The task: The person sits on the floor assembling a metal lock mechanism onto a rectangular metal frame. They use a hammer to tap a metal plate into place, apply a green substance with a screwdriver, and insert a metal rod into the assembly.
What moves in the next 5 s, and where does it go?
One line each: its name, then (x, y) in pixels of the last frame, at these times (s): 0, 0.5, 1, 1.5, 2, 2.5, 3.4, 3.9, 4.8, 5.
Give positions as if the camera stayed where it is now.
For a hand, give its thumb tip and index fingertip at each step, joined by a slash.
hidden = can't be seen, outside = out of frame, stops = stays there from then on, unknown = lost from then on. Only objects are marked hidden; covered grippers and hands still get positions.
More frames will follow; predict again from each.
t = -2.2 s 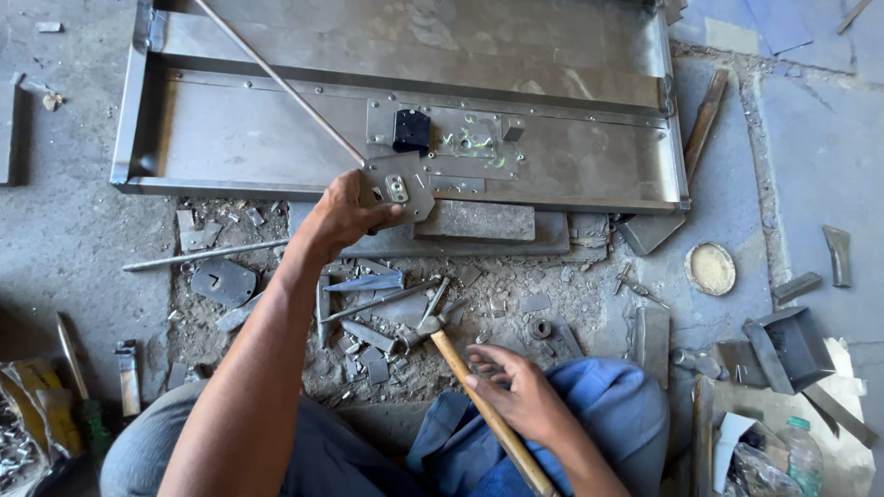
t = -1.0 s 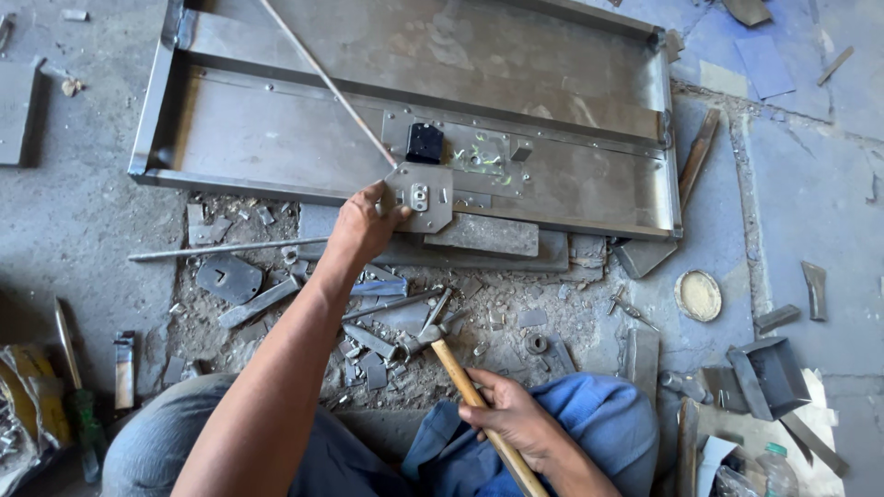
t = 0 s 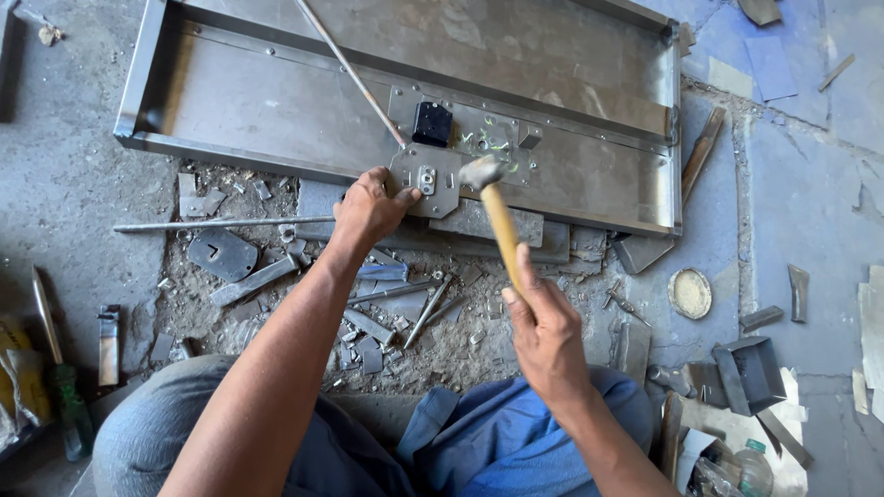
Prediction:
hammer with wooden handle: (514, 265) (504, 275) (504, 264) (500, 270) (507, 266) (538, 250) (529, 242) (528, 221) (491, 393) (493, 367)
metal lock plate with two rods: (427, 181) (427, 184) (425, 187) (425, 184) (416, 195) (421, 196) (413, 189) (421, 184) (422, 153) (540, 172)
left hand: (418, 193)/(389, 180) (419, 195)/(390, 182) (417, 196)/(387, 181) (418, 194)/(382, 176) (414, 201)/(382, 181) (410, 194)/(377, 173) (409, 192)/(381, 177) (410, 189)/(385, 180) (416, 174)/(386, 164) (526, 201)/(468, 155)
right hand: (504, 294)/(519, 246) (500, 297)/(505, 246) (511, 294)/(505, 248) (500, 294)/(498, 251) (521, 278)/(514, 244) (539, 282)/(527, 253) (519, 264)/(525, 219) (529, 261)/(521, 253) (482, 398)/(474, 367) (497, 372)/(510, 325)

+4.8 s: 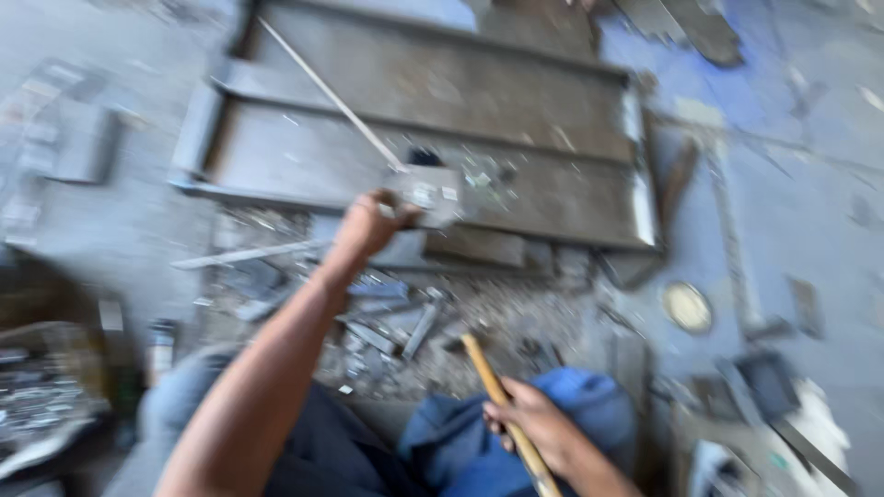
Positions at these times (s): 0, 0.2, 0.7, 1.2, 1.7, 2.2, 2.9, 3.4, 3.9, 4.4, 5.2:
hammer with wooden handle: (506, 411) (499, 383) (492, 412) stops
metal lock plate with two rods: (423, 197) (494, 188) (601, 192) (599, 201) (658, 223) (679, 225) (664, 209) (543, 204) (493, 166) (629, 223) (627, 208)
left hand: (418, 214)/(396, 210) (480, 207)/(443, 185) (578, 191)/(567, 258) (501, 203)/(543, 252) (566, 285)/(573, 278) (597, 296)/(598, 288) (508, 257)/(508, 242) (359, 4)/(328, 6) (305, 3)/outside (442, 179)/(447, 168) outside
right hand: (490, 408)/(486, 385) (498, 378)/(510, 338) (578, 256)/(569, 233) (590, 256)/(554, 255) (640, 297)/(617, 260) (652, 258)/(641, 251) (636, 248)/(632, 235) (515, 240)/(508, 243) (488, 215)/(486, 243) (624, 262)/(614, 273) (587, 235)/(567, 248)

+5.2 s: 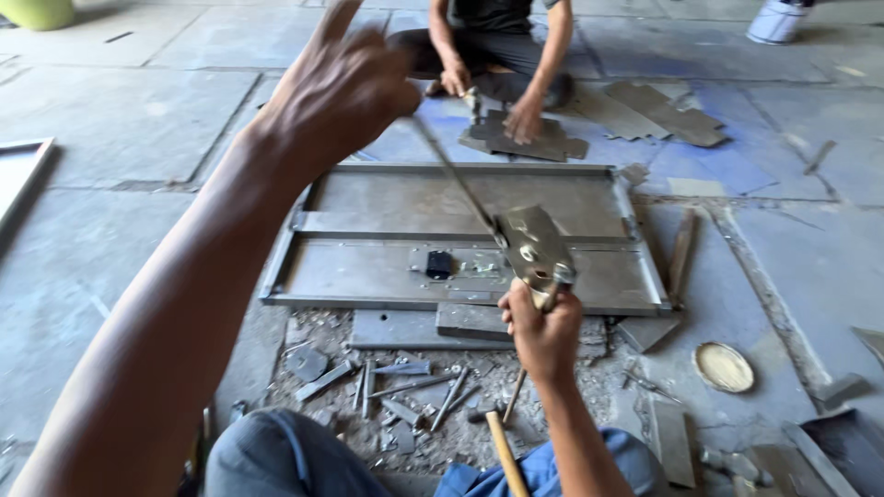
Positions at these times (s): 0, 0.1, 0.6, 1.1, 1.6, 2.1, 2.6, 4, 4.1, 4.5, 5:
metal lock plate with two rods: (530, 251) (529, 246) (508, 236) (504, 249) (575, 220) (745, 361) (834, 359) (689, 394) (622, 370) (448, 328) (343, 289)
left hand: (404, 97)/(400, 109) (442, 67)/(443, 82) (435, 105)/(444, 43) (562, 156)/(604, 127) (530, 241)/(484, 202) (582, 366)/(568, 360) (597, 410)/(581, 390) (376, 350)/(377, 340) (326, 348)/(322, 337) (417, 370)/(393, 350) (329, 292)/(322, 295)
right hand: (518, 281)/(508, 296) (517, 278)/(507, 292) (501, 267)/(492, 282) (546, 246)/(616, 212) (764, 117)/(803, 102) (802, 333)/(807, 296) (753, 479)/(764, 462) (746, 418)/(716, 394) (679, 412)/(679, 398) (546, 351)/(543, 333) (517, 352)/(523, 326)

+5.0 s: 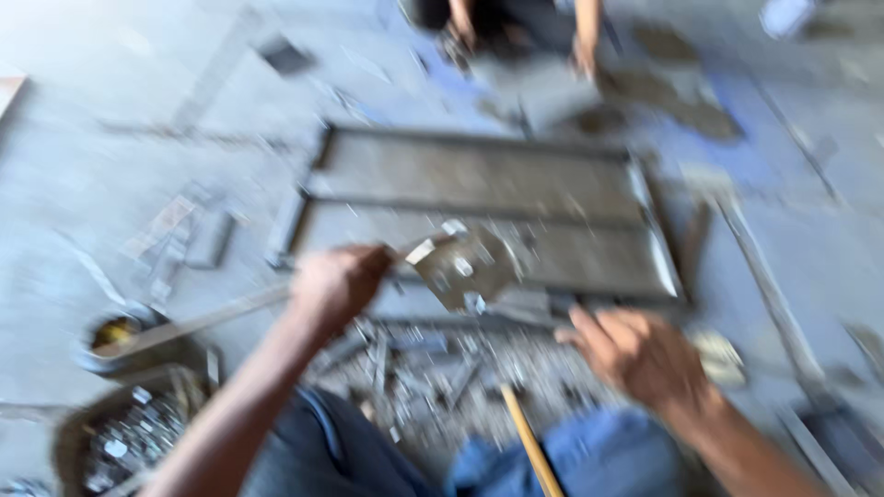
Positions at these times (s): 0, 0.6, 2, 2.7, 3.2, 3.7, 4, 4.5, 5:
metal lock plate with two rods: (463, 266) (508, 251) (484, 260) (496, 262) (485, 229) (463, 224) (457, 227) (456, 227) (461, 199)
left hand: (391, 259)/(381, 261) (401, 302)/(399, 295) (420, 275)/(392, 294) (410, 290)/(380, 303) (377, 290)/(346, 307) (379, 298)/(361, 304) (381, 293)/(365, 299) (381, 288)/(367, 297) (395, 285)/(373, 300)
right hand: (572, 336)/(582, 312) (570, 284)/(579, 280) (548, 296)/(563, 309) (569, 300)/(582, 304) (526, 282)/(555, 286) (514, 279)/(543, 283) (514, 276)/(545, 281) (513, 275)/(545, 280) (520, 253)/(537, 243)

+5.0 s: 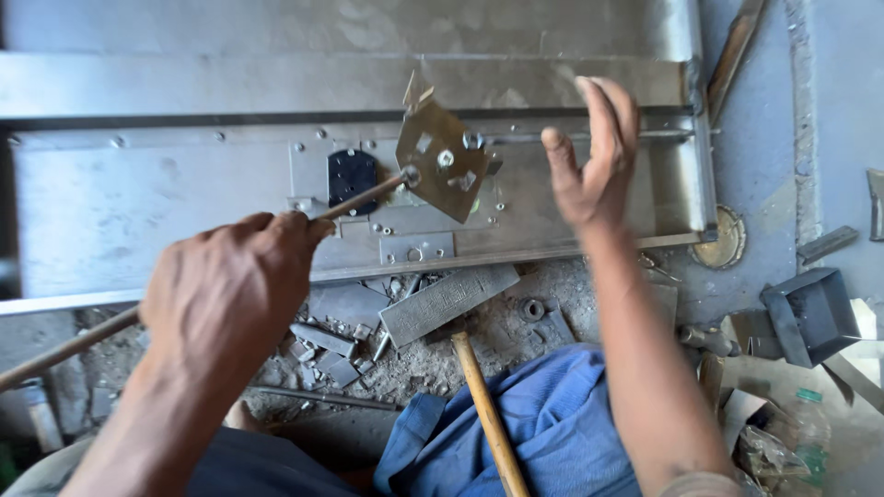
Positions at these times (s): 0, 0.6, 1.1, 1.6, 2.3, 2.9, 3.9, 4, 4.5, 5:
metal lock plate with two rods: (445, 159) (469, 191) (454, 183) (432, 162) (436, 176) (437, 185) (415, 184) (414, 184) (413, 186) (402, 188)
left hand: (305, 234)/(271, 257) (263, 270)/(243, 273) (154, 287)/(163, 267) (157, 244)/(146, 229) (68, 258)/(41, 200) (163, 337)/(110, 267) (145, 319)/(95, 262) (143, 319)/(93, 264) (142, 315)/(84, 262) (333, 198)/(319, 145)
right hand: (550, 132)/(582, 87) (473, 218)/(468, 186) (474, 200)/(466, 162) (458, 183)/(450, 151) (457, 207)/(450, 172) (462, 213)/(453, 173) (427, 215)/(427, 176) (426, 216)/(426, 177) (424, 219)/(426, 179) (418, 215)/(431, 174)

